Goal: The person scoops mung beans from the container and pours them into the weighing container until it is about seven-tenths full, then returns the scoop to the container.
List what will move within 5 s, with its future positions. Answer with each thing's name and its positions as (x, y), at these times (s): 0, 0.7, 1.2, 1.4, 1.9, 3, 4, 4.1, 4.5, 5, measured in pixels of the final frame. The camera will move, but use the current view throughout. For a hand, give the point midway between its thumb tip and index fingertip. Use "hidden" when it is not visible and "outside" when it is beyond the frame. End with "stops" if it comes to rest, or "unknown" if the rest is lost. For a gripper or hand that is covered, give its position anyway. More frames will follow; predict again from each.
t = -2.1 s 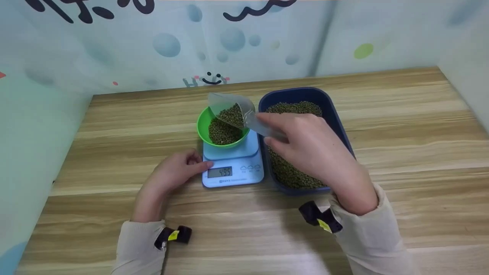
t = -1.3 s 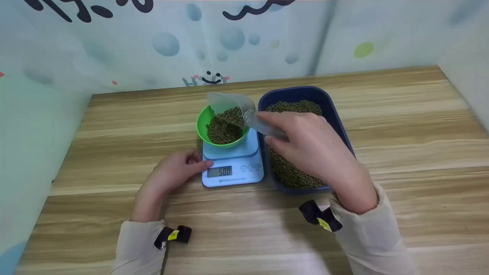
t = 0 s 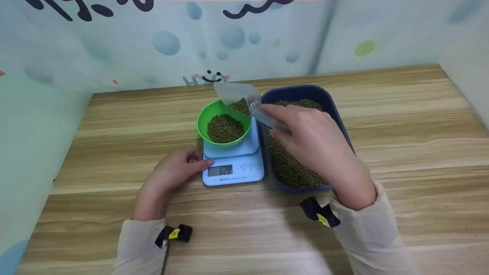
clear plastic scoop: (250, 105) (248, 102) (246, 101) (245, 99) (242, 102) (289, 102) (327, 166) (323, 165) (317, 156) (303, 146)
right hand: (266, 114) (267, 112) (267, 114) (267, 113) (267, 116) (321, 106) (347, 136) (339, 140) (328, 128) (320, 128)

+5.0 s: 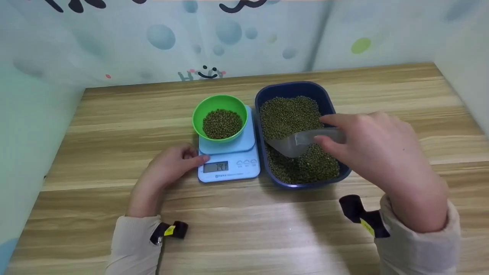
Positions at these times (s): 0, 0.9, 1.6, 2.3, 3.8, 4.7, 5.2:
clear plastic scoop: (300, 142) (286, 130) (286, 128) (288, 126) (297, 113) (306, 98) (315, 85)
right hand: (316, 124) (299, 144) (298, 145) (300, 141) (312, 133) (320, 121) (323, 111)

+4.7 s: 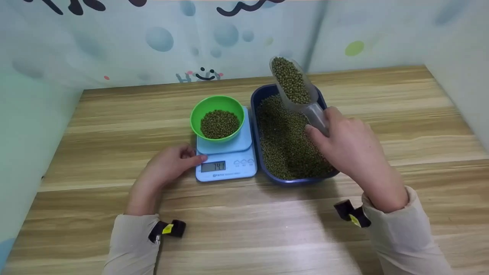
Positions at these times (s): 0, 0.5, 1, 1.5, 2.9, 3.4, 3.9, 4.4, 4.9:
clear plastic scoop: (301, 99) (309, 85) (304, 93) (290, 104) (258, 97) (258, 99) (256, 101) (252, 106) (249, 109)
right hand: (314, 121) (317, 111) (316, 115) (307, 122) (283, 115) (278, 108) (271, 108) (273, 113) (269, 113)

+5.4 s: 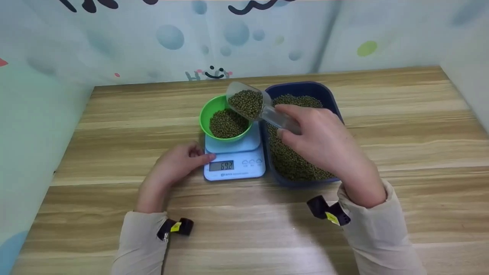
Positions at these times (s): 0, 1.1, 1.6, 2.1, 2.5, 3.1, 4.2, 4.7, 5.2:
right hand: (277, 113) (271, 115) (272, 115) (270, 117) (267, 118) (265, 119) (266, 119) (269, 115) (269, 112)

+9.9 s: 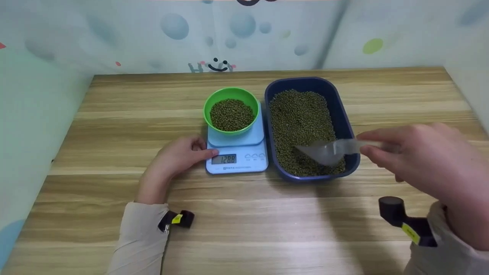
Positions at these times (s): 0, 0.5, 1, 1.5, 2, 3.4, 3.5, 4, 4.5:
clear plastic scoop: (337, 150) (315, 127) (296, 122) (295, 123) (297, 123) (281, 86) (277, 81) (276, 72) (274, 92)
right hand: (355, 138) (328, 131) (314, 135) (311, 140) (312, 144) (300, 112) (296, 104) (301, 87) (298, 100)

